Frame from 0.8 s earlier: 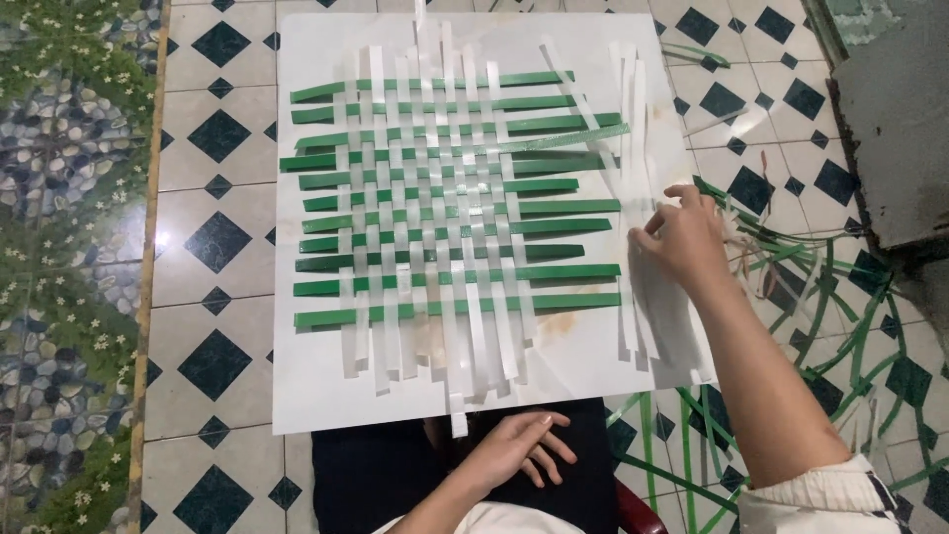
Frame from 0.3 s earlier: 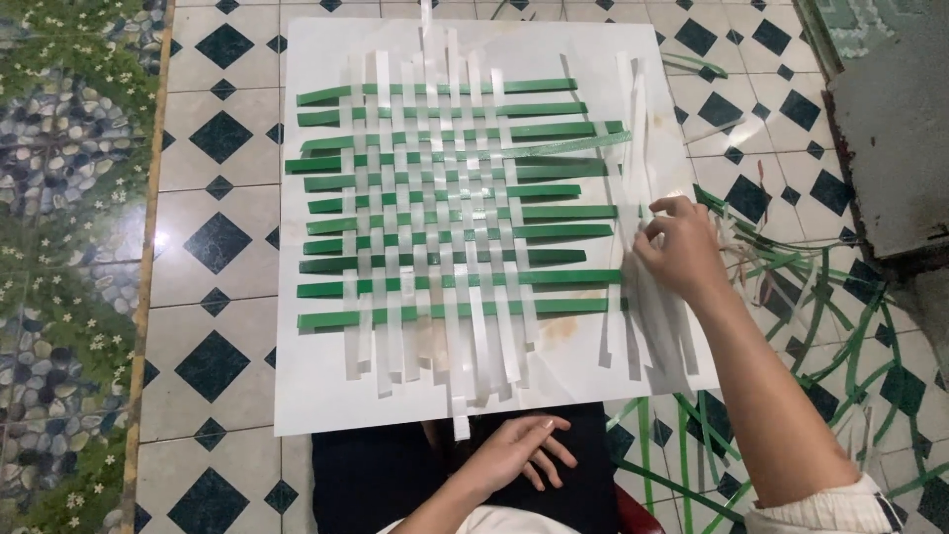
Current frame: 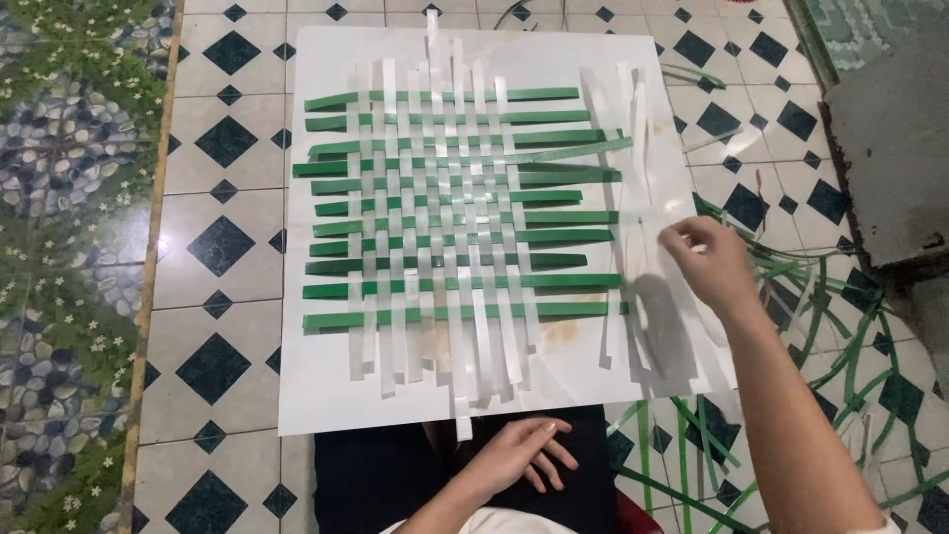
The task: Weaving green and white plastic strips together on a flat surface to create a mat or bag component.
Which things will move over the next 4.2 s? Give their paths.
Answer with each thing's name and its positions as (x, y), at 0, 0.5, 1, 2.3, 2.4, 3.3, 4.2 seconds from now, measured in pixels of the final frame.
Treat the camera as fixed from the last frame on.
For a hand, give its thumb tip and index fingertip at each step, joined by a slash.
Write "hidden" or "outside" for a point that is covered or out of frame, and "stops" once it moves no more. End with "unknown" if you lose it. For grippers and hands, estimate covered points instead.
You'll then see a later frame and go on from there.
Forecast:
translucent white plastic strip: (663, 234) (840, 241) (647, 295) (793, 360) (760, 317) (702, 245) (573, 509)
left hand: (550, 423)/(566, 430) (565, 434)/(580, 442) (567, 435)/(582, 441) (529, 458)/(533, 446) (539, 462)/(544, 449) (515, 424)/(522, 416) (483, 433)/(518, 435)
right hand: (665, 240)/(667, 243) (835, 267)/(805, 266) (655, 335)/(640, 335) (721, 438)/(699, 453) (686, 385)/(653, 400) (664, 293)/(638, 284) (575, 532)/(567, 474)

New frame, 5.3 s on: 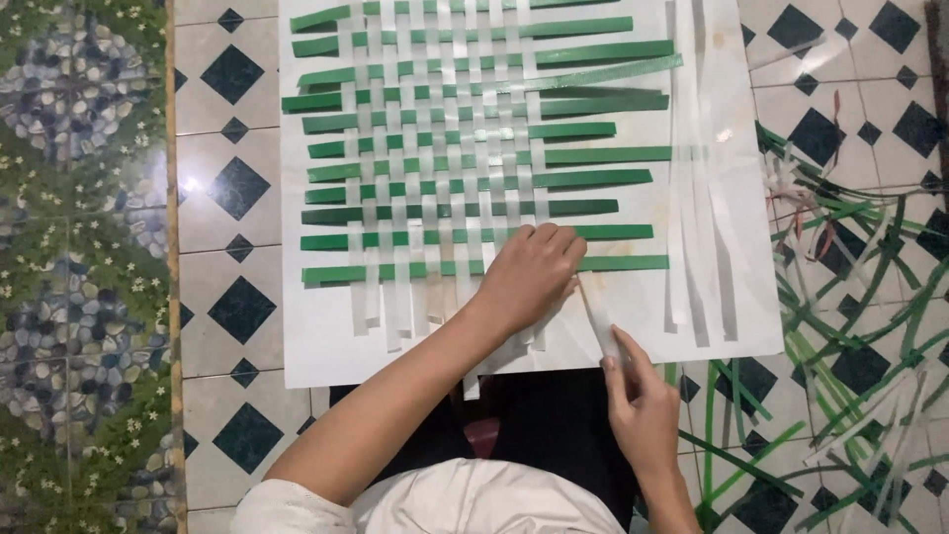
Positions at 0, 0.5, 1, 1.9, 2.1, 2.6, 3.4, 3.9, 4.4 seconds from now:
translucent white plastic strip: (620, 371) (614, 371) (610, 372) (609, 366) (603, 363) (602, 361) (603, 369) (605, 367) (612, 375)
left hand: (571, 276)/(573, 251) (574, 268)/(565, 257) (570, 268)/(566, 251) (563, 271)/(581, 231) (556, 263)/(582, 224) (552, 256)/(581, 223) (555, 258)/(582, 221) (560, 254)/(584, 222) (580, 276)/(595, 253)
right hand: (609, 367)/(617, 332) (609, 354)/(609, 328) (607, 337)/(605, 314) (602, 338)/(611, 322) (601, 336)/(609, 321) (599, 336)/(608, 324) (602, 334)/(608, 324) (603, 330)/(609, 319) (604, 322)/(610, 312)

